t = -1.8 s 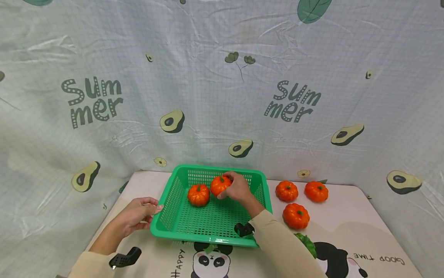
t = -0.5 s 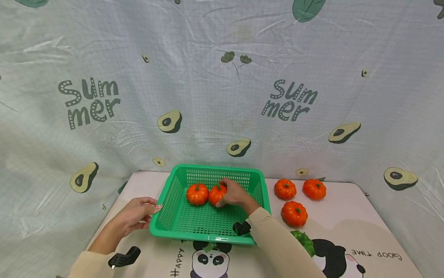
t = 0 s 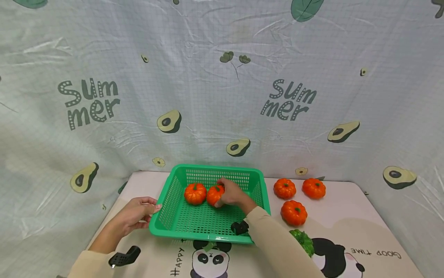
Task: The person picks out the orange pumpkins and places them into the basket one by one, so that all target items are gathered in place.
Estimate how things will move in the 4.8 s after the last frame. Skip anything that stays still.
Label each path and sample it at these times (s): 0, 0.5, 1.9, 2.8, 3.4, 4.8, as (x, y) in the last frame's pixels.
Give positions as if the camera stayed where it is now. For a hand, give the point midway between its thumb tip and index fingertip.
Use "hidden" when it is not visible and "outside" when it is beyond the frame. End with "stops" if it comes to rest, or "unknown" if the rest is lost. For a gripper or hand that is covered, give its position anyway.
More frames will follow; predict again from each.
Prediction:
orange pumpkin: (294, 213) (294, 213) (293, 213) (294, 212) (296, 208) (287, 202)
right hand: (213, 194) (224, 179) (291, 209) (289, 211) (290, 207) (282, 201)

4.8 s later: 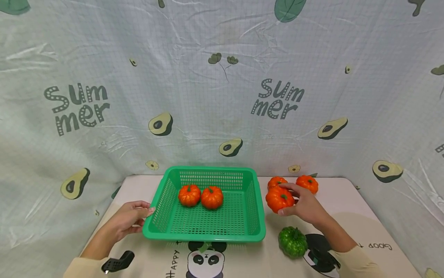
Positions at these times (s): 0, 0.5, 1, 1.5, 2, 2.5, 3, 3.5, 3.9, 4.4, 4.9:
orange pumpkin: (280, 199) (274, 198) (267, 196) (260, 195) (249, 195) (237, 195) (229, 196) (221, 197) (215, 198) (209, 200) (204, 201)
right hand: (275, 199) (269, 196) (262, 195) (255, 194) (244, 194) (232, 195) (223, 196) (215, 197) (210, 198) (205, 200) (199, 202)

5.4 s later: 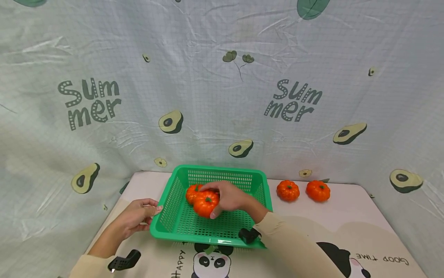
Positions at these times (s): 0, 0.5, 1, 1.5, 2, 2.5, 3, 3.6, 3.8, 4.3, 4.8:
orange pumpkin: (207, 204) (203, 204) (199, 208) (195, 213) (192, 220) stops
right hand: (202, 205) (199, 206) (196, 210) (191, 214) (188, 220) (188, 221) (190, 217) (214, 187) (228, 179) (259, 174) (286, 176)

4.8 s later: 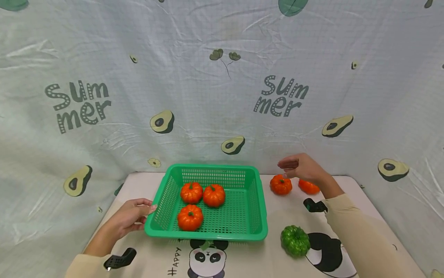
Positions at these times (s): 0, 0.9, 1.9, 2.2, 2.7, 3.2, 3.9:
orange pumpkin: (309, 185) (309, 185) (310, 183) (311, 183) (310, 184) (306, 182) (296, 182)
right hand: (277, 170) (311, 178) (312, 183) (312, 183) (308, 184) (303, 181) (293, 181)

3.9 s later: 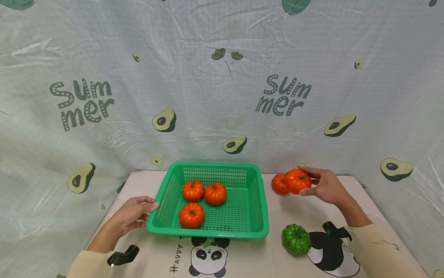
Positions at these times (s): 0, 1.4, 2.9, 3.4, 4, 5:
orange pumpkin: (298, 181) (274, 189) (253, 197) (248, 199) (241, 200) (228, 203)
right hand: (294, 180) (272, 188) (251, 195) (246, 198) (239, 199) (225, 201)

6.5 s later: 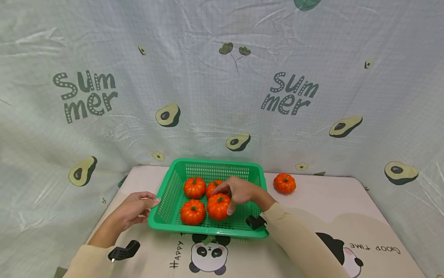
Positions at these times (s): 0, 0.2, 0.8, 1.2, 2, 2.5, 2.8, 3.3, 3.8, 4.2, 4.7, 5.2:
orange pumpkin: (220, 207) (220, 208) (219, 213) (220, 215) stops
right hand: (216, 205) (216, 205) (216, 211) (216, 213) (215, 214) (218, 208) (229, 187) (264, 165) (286, 173) (281, 181) stops

